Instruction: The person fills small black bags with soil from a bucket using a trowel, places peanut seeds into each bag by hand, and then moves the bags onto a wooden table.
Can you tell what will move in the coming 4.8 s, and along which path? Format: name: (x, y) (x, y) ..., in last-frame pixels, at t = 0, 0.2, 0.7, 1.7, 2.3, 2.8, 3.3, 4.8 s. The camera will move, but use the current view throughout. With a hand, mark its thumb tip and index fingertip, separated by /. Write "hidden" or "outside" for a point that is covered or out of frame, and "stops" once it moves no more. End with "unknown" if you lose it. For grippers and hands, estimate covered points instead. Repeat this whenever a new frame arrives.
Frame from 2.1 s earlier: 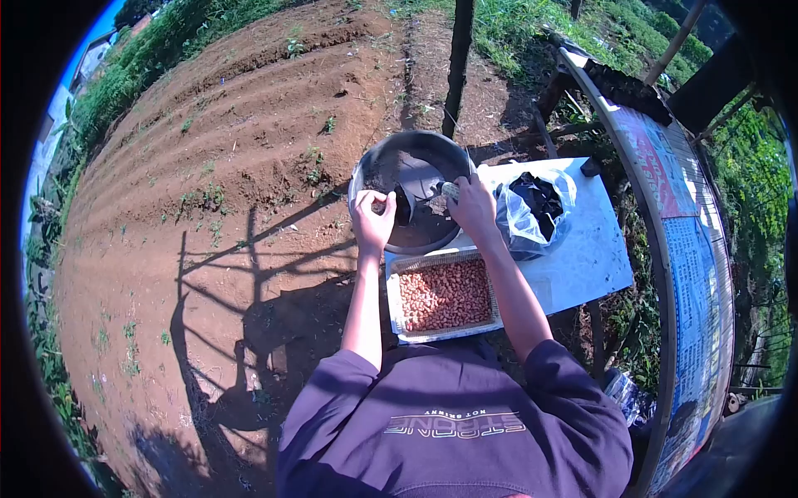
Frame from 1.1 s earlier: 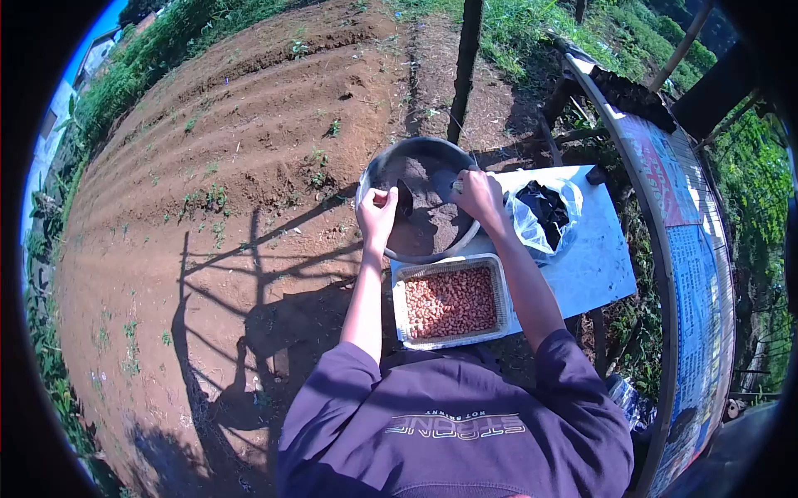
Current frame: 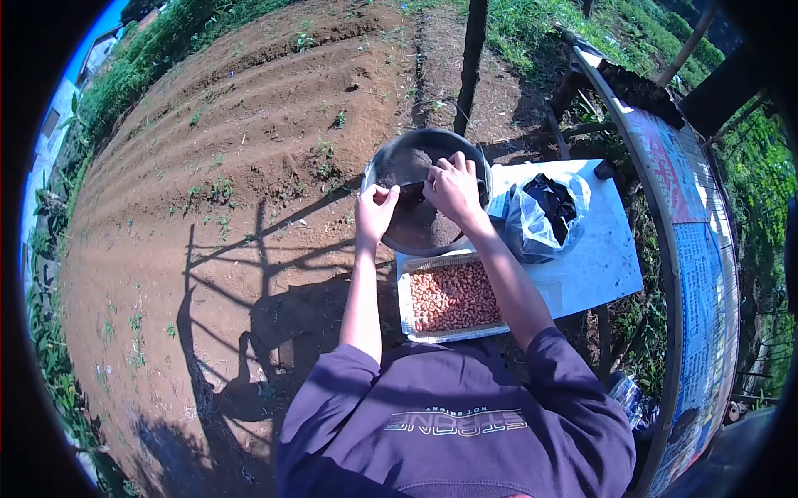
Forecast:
small black planting bag: (410, 195) (411, 195) (411, 196) (416, 197) (406, 186) (418, 181) (411, 181) (413, 173)
metal garden trowel: hidden hidden hidden (458, 184) (461, 177) (464, 181) (462, 175) (477, 158)
left hand: (396, 188)/(389, 198) (399, 191)/(395, 191) (397, 203)/(400, 198) (404, 201)/(408, 196) (399, 185)/(398, 181) (408, 187)/(410, 182) (402, 185)/(403, 181) (404, 177)/(405, 171)
right hand: (429, 184)/(434, 182) (427, 190)/(432, 186) (426, 190)/(433, 186) (463, 186)/(477, 179) (467, 181)/(480, 171) (472, 184)/(484, 177) (473, 179)/(484, 173) (490, 162)/(498, 154)

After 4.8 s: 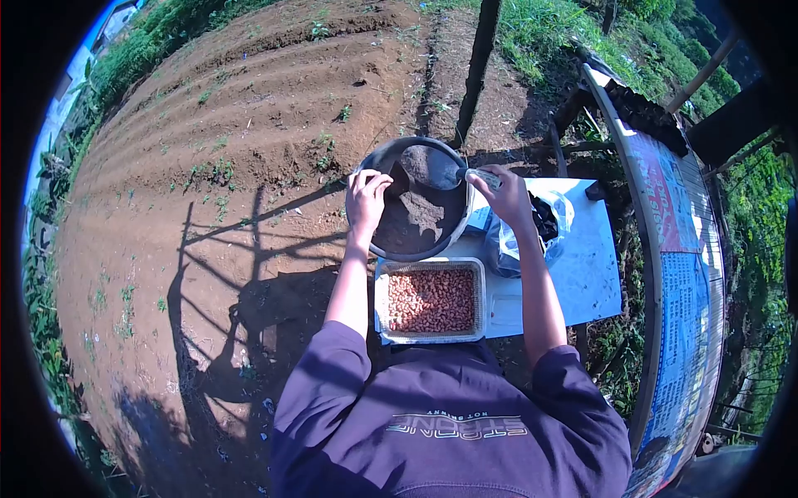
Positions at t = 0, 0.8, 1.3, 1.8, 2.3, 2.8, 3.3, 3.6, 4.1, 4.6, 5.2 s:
small black planting bag: (397, 181) (394, 181) (396, 179) (396, 182) (392, 187) (384, 188) (386, 188) (388, 191) (385, 194) (382, 193) (386, 200)
metal garden trowel: (456, 173) (452, 181) (449, 179) (445, 177) (444, 166) (432, 182) (424, 190) (428, 186) (448, 200) stops
left hand: (387, 183)/(389, 179) (388, 185)/(389, 182) (390, 186)/(393, 184) (391, 186)/(393, 185) (383, 186)/(384, 183) (373, 190)/(375, 186) (376, 193)/(377, 190) (378, 197)/(378, 195) (376, 190)/(369, 195) (367, 189)/(359, 187) (373, 196)/(366, 195)
right hand: (467, 179)/(479, 170) (462, 184)/(477, 175) (457, 181)/(473, 168) (452, 178)/(469, 164) (459, 166)/(476, 153) (440, 189)/(449, 179) (425, 194)/(435, 186) (403, 190)/(417, 194) (397, 195)/(404, 193) (397, 187)/(405, 186) (402, 196)/(407, 194)

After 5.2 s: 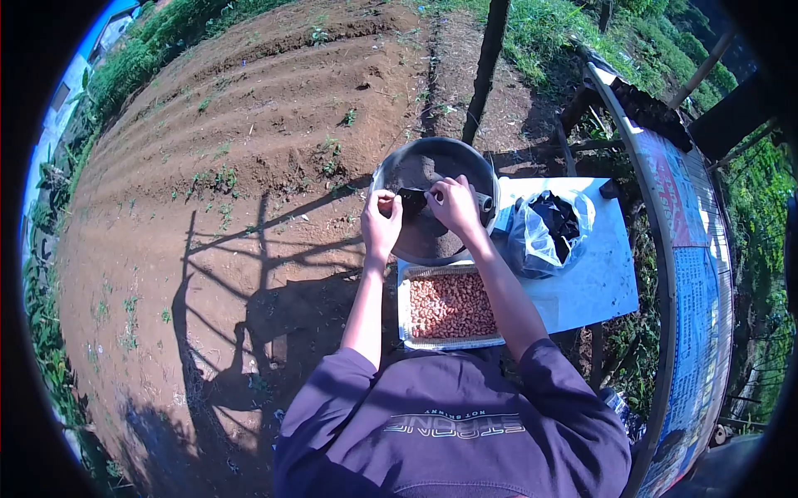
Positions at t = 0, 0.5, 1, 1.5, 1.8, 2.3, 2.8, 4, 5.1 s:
small black planting bag: (411, 202) (411, 200) (409, 201) (406, 202) (402, 199) (407, 196) (399, 188) (395, 191) (409, 197)
metal garden trowel: (480, 203) (456, 198) (464, 193) (459, 197) (460, 196) (460, 196) (460, 196) (470, 182) (470, 191)
left hand: (398, 197)/(391, 196) (399, 199)/(392, 203) (420, 221)/(393, 175) (408, 222)/(397, 187) (409, 217)/(396, 185) (412, 207)/(401, 179) (406, 186)/(405, 171) (381, 180)/(380, 178) (403, 180)/(395, 185)
right hand: (429, 198)/(433, 196) (462, 205)/(472, 194) (479, 200)/(481, 189) (471, 204)/(478, 193) (473, 203)/(480, 189) (472, 205)/(479, 191) (471, 206)/(479, 191) (494, 185)/(496, 167) (494, 188)/(497, 176)

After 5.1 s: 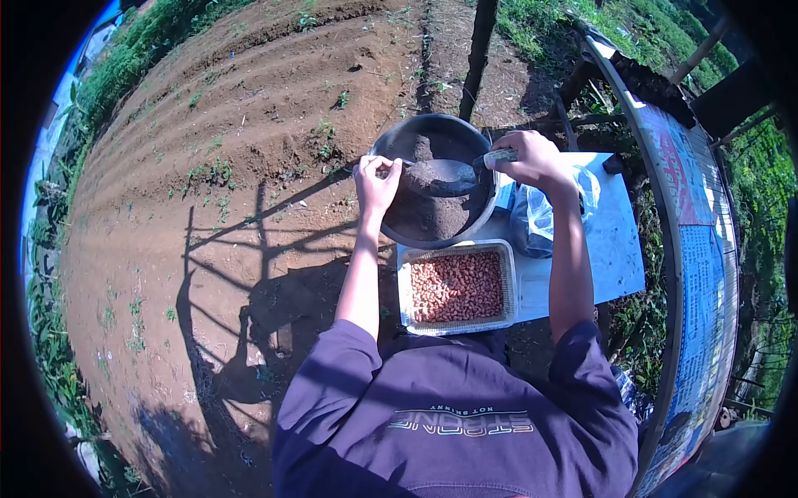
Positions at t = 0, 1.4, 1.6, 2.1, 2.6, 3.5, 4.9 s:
small black planting bag: (404, 178) (404, 179) (400, 179) (407, 179) (405, 179) (412, 188) (411, 193)
left hand: (397, 160)/(388, 166) (394, 162)/(387, 167) (389, 164)/(384, 168) (398, 164)/(393, 167) (397, 167)/(386, 165) (396, 183)/(387, 188) (397, 204)/(399, 197)
right hand: (493, 166)/(496, 152) (473, 159)/(480, 149) (487, 156)/(491, 144) (473, 179)/(480, 163) (416, 174)/(422, 172) (427, 177)/(436, 178) (424, 185)/(431, 183)

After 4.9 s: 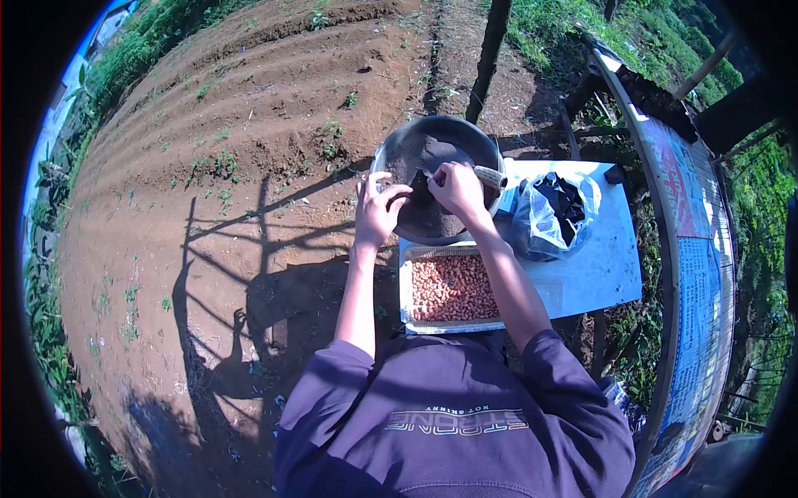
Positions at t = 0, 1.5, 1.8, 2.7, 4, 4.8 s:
small black planting bag: (419, 189) (414, 188) (413, 188) (414, 188) (412, 189) (399, 196)
metal garden trowel: (479, 174) (476, 147) (466, 154) (464, 171) stops
left hand: (404, 199)/(407, 192) (424, 206)/(403, 166) (425, 206)/(404, 169) (427, 206)/(407, 169) (421, 203)/(404, 173) (407, 197)/(404, 188)
right hand: (431, 183)/(439, 181) (491, 163)/(494, 162) (476, 167)/(479, 165) (471, 178)/(475, 171) (477, 173)/(487, 161) (486, 177)/(486, 156)

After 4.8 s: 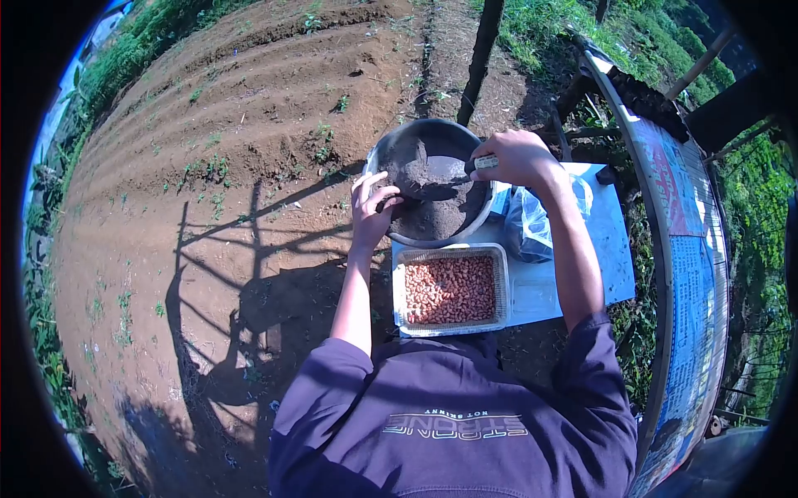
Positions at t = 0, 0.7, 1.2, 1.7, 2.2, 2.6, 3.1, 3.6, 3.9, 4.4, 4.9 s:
small black planting bag: (391, 199) (396, 194) (395, 197) (398, 190) (408, 188) (413, 179) (412, 175) (403, 164) (398, 167) (400, 173) (401, 174)
metal garden trowel: (459, 171) (467, 173) (470, 168) (456, 167) (471, 157) (461, 168) (470, 175) (470, 175) (470, 175) (459, 178) (461, 186)
left hand: (399, 200)/(397, 192) (407, 202)/(397, 191) (409, 205)/(395, 190) (408, 202)/(395, 189) (395, 201)/(399, 191) (403, 177)/(403, 172) (398, 175)/(406, 168) (392, 177)/(392, 171) (392, 165)/(376, 162) (402, 181)/(386, 163) (404, 183)/(394, 165)
right hand: (478, 180)/(478, 159) (486, 184)/(484, 163) (487, 178)/(491, 164) (480, 174)/(484, 160) (489, 159)/(492, 158) (470, 177)/(480, 175) (420, 161)/(429, 159) (413, 160)/(413, 149) (407, 165)/(413, 157) (471, 173)/(472, 175) (479, 187)/(482, 178)

